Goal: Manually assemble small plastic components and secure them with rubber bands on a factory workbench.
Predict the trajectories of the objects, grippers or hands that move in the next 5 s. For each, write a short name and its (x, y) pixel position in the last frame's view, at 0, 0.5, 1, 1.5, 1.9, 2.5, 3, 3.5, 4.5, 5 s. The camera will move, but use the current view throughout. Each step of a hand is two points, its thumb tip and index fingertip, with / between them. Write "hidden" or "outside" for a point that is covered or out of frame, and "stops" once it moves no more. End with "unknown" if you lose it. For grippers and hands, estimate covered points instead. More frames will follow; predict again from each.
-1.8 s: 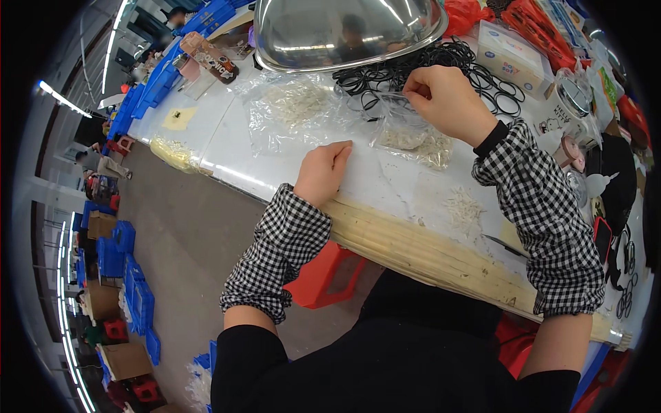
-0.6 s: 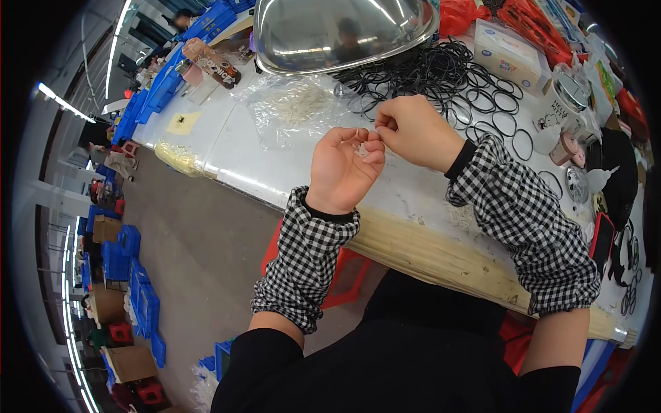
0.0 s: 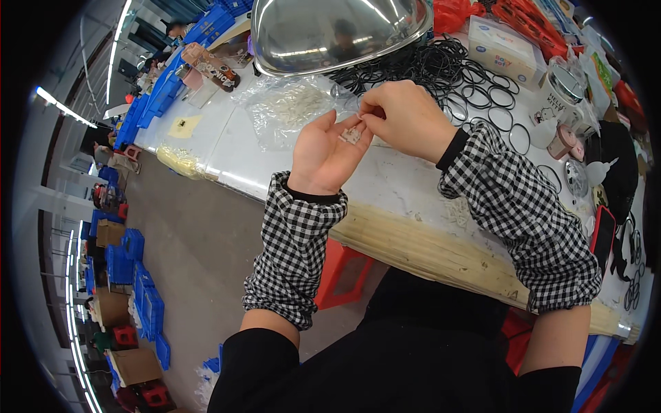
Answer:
small clear zip bag of white parts: (351, 105) (381, 138) (384, 123) (394, 110) stops
large clear plastic bag of white parts: (289, 105) (289, 105) (289, 105) (289, 105) (248, 120) (209, 218) (258, 298) (298, 255) (257, 275) (337, 290)
handful of small white plastic parts: (351, 135) (352, 109) hidden hidden hidden hidden hidden hidden hidden hidden
left hand: (330, 112)/(359, 118) (316, 74)/(360, 96) (320, 92)/(352, 98) (298, 151)/(261, 110) (201, 94)/(204, 94) (133, 110)/(157, 81) (280, 213)/(265, 184) (282, 184)/(291, 175) (220, 206)/(224, 199) (356, 279)/(351, 276)
right hand: (373, 118)/(373, 112) (371, 107)/(375, 104) (389, 84)/(391, 90) (412, 82)/(416, 77) (386, 167)/(390, 158) (195, 172)/(210, 136) (180, 212)/(189, 190) (206, 140)/(232, 133) (301, 277)/(288, 275) (323, 245)/(316, 247)

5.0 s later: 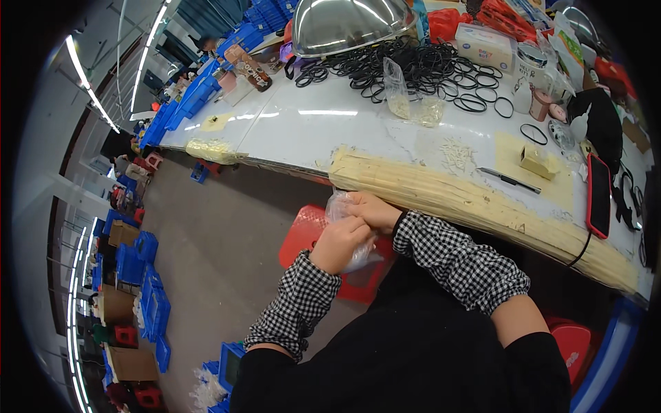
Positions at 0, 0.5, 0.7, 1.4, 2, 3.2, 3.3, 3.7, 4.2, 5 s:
large clear plastic bag of white parts: (351, 229) (345, 244) (357, 234) (377, 262) (378, 273) (337, 99) stops
dark metal craft knife: (510, 181) (510, 181) (510, 181) (510, 181) (510, 181) (535, 162) (559, 160) (573, 162) (572, 162) (602, 188)
left hand: (369, 245)/(365, 241) (342, 230)/(342, 224) (362, 231)/(351, 223) (371, 246)/(377, 243) (365, 250)/(367, 244) (320, 110)/(294, 90) (344, 120)/(322, 95) (353, 296)/(344, 200) (383, 280)/(411, 170) (462, 208)/(472, 183)
right hand: (339, 211)/(333, 215) (357, 263)/(347, 234) (371, 250)/(366, 232) (383, 252)/(381, 239) (375, 256)/(376, 251) (540, 175)/(541, 167) (561, 178)/(562, 172) (577, 178)/(576, 171) (577, 179)/(575, 171) (611, 198)/(607, 184)

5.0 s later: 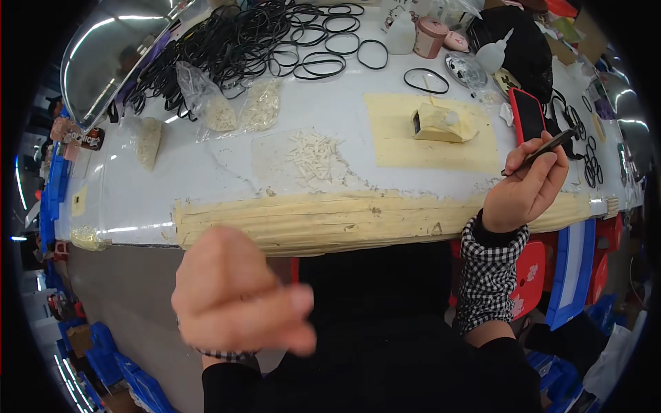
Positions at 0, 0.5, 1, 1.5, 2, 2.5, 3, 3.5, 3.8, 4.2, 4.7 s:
dark metal craft knife: (542, 151) (540, 148) (536, 150) (537, 155) (536, 148) (535, 146) (531, 145) (547, 151) (557, 154) (563, 110) (341, 116)
small white plastic piece: hidden hidden hidden hidden hidden hidden hidden hidden hidden (296, 103) (308, 126)
left hand: (311, 315)/(305, 294) (321, 179)/(334, 146) (293, 184)/(299, 173) (285, 198)/(280, 172) (298, 150)/(304, 141) (279, 158)/(284, 150) (266, 182)/(266, 173) (275, 198)/(280, 189) (299, 165)/(310, 154) (286, 109)/(294, 98) (292, 117)/(312, 115)
right hand: (553, 155)/(542, 133) (552, 152)/(542, 130) (548, 152)/(539, 131) (550, 154)/(539, 131) (547, 149)/(537, 129) (547, 147)/(536, 129) (544, 146)/(533, 127) (556, 157)/(546, 135) (567, 161)/(558, 138) (570, 126)/(551, 92) (354, 127)/(347, 130)

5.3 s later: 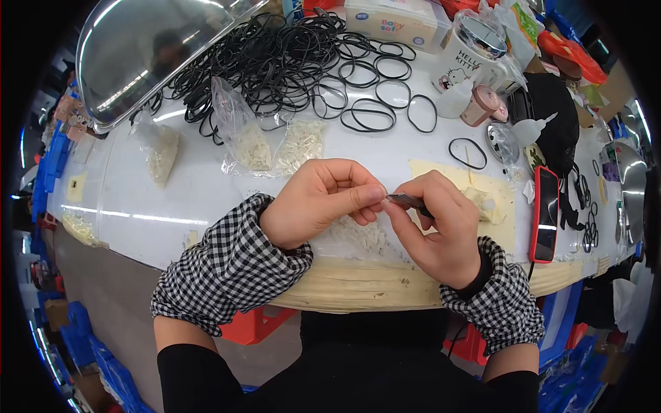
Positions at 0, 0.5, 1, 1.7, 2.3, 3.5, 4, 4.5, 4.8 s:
dark metal craft knife: (409, 201) (417, 213) (396, 239) (398, 194) (400, 201) (396, 197) (415, 195) (398, 196) (398, 199)
small white plastic piece: (386, 196) (391, 197) (389, 192) (379, 183) (384, 201) (372, 171) (385, 188) (382, 197) (382, 198)
left hand: (375, 189)/(380, 195) (379, 193)/(389, 199) (376, 187)/(387, 198) (370, 175)/(380, 184) (375, 190)/(379, 196) (362, 168)/(371, 170) (377, 184)/(381, 191) (375, 181)/(380, 201) (377, 185)/(381, 201)
right hand: (395, 207)/(402, 197) (404, 208)/(397, 182) (412, 220)/(402, 192) (401, 203)/(402, 196) (380, 213)/(413, 206) (390, 204)/(397, 192) (388, 196)/(393, 196) (378, 208)/(405, 203) (377, 209)/(408, 206)

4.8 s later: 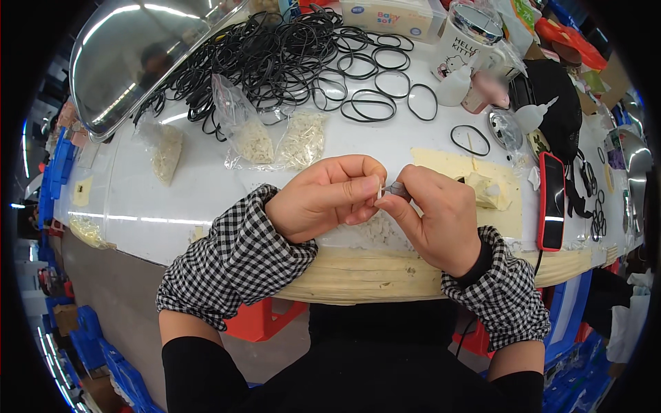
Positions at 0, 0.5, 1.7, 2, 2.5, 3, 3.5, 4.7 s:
dark metal craft knife: (398, 190) (404, 178) (410, 189) (420, 185) (401, 180) (395, 185) (394, 189) (413, 185)
small white plastic piece: (380, 190) (369, 168) (380, 168) (383, 172) (380, 181) (378, 187) (378, 188) (384, 182)
left hand: (374, 177)/(379, 193) (361, 157)/(369, 168) (369, 167)/(388, 178) (370, 166)/(382, 178) (368, 167)/(380, 179) (368, 173)/(375, 182) (370, 172)/(375, 182) (375, 179)/(378, 182)
right hand: (376, 201)/(408, 197) (383, 194)/(409, 190) (405, 185)/(392, 166) (401, 186)/(398, 171) (377, 197)/(405, 188) (375, 198)/(405, 194) (376, 199)/(406, 197) (393, 187)/(403, 186)

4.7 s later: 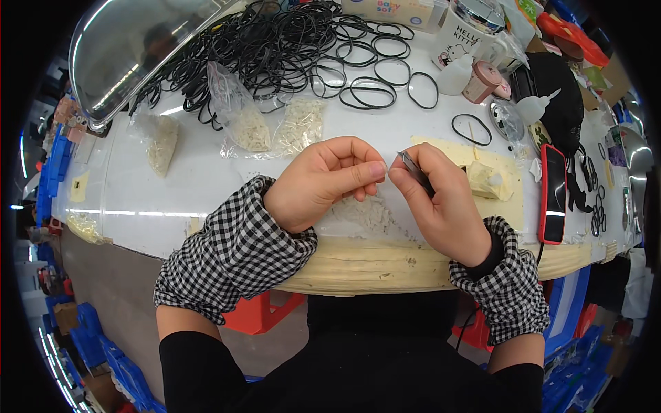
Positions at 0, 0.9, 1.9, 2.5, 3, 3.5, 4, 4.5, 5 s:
dark metal craft knife: (416, 172) (400, 175) (399, 179) (390, 188) (405, 167) (414, 169) (427, 174) (408, 166) (403, 175)
small white plastic piece: (386, 169) (383, 174) (384, 177) (353, 140) (385, 158) (394, 179) (390, 167) (386, 166) (387, 175)
left hand: (377, 166)/(380, 170) (374, 157)/(383, 176) (374, 162)/(384, 180) (342, 128)/(352, 130) (369, 153)/(377, 162) (382, 177)/(390, 184) (376, 159)/(389, 170) (373, 153)/(384, 168) (373, 161)/(385, 175)
right hand: (396, 175)/(406, 174) (381, 186)/(410, 181) (380, 190)/(410, 187) (386, 203)/(399, 192) (398, 178)/(405, 167) (396, 173)/(406, 169) (394, 176)/(395, 156) (385, 187)/(406, 173) (383, 188)/(412, 184)

